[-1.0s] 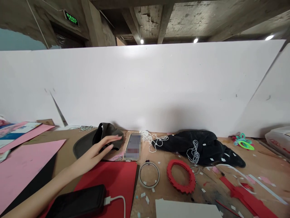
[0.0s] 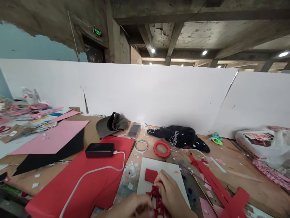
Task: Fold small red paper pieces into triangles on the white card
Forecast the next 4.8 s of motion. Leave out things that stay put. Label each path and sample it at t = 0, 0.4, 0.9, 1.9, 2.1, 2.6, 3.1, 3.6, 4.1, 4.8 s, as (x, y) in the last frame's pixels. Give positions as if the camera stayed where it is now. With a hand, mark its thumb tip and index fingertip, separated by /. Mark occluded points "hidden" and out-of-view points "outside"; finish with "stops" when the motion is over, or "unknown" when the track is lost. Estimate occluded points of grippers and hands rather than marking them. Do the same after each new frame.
small red paper piece: hidden (154, 183) (146, 169) (147, 175) (147, 176) (147, 175) (144, 175) (145, 177) (146, 179) (148, 179)
left hand: (148, 217)/outside (156, 186)/(154, 192) (148, 173)/(149, 182) (147, 177)/(145, 183) (148, 179)/(147, 185) (146, 174)/(150, 177) (145, 171)/(149, 175) (147, 174)/(149, 180) (148, 177)/(150, 181) (145, 175)/(148, 177)
right hand: (162, 182)/(158, 188) (159, 179)/(157, 184) (151, 170)/(147, 170) (146, 182)/(146, 174) (151, 176)/(150, 172) (152, 176)/(150, 174) (153, 181)/(146, 178) (149, 177)/(147, 176) (148, 179)/(148, 179) (156, 178)/(147, 176)

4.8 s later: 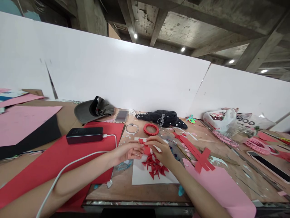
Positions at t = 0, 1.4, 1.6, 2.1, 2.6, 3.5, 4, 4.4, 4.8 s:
left hand: (143, 146)/(144, 148) (147, 148)/(146, 153) (147, 150)/(146, 154) (147, 152)/(148, 155) (148, 153)/(147, 157) (144, 146)/(145, 145) (145, 148)/(146, 147) (145, 148)/(145, 147) (143, 146)/(144, 145)
right hand: (152, 146)/(145, 146) (147, 146)/(147, 147) (147, 147)/(147, 149) (146, 149)/(148, 148) (147, 149)/(146, 147) (150, 144)/(148, 146) (149, 146)/(148, 148) (148, 145)/(147, 147) (146, 152)/(145, 143)

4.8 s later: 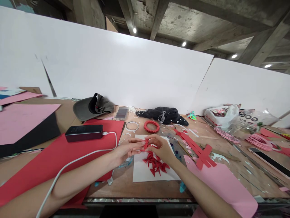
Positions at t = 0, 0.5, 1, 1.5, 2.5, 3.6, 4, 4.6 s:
right hand: (147, 149)/(146, 140) (148, 144)/(147, 144) (148, 143)/(147, 147) (147, 146)/(147, 144) (149, 143)/(147, 143) (147, 147)/(147, 146) (147, 146)/(146, 147) (150, 142)/(149, 143)

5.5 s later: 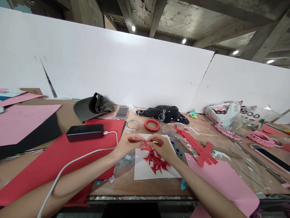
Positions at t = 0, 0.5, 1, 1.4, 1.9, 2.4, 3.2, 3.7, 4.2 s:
left hand: (145, 144)/(146, 142) (146, 143)/(148, 142) (145, 141)/(146, 143) (147, 149)/(146, 146) (146, 151)/(146, 145) (146, 150)/(146, 145) (144, 143)/(144, 138) (146, 146)/(145, 141) (147, 150)/(148, 137)
right hand: (149, 143)/(147, 142) (150, 143)/(148, 143) (150, 144)/(147, 145) (147, 147)/(147, 142) (147, 146)/(147, 145) (148, 145)/(145, 144) (150, 144)/(143, 138) (148, 142)/(148, 146) (146, 147)/(146, 150)

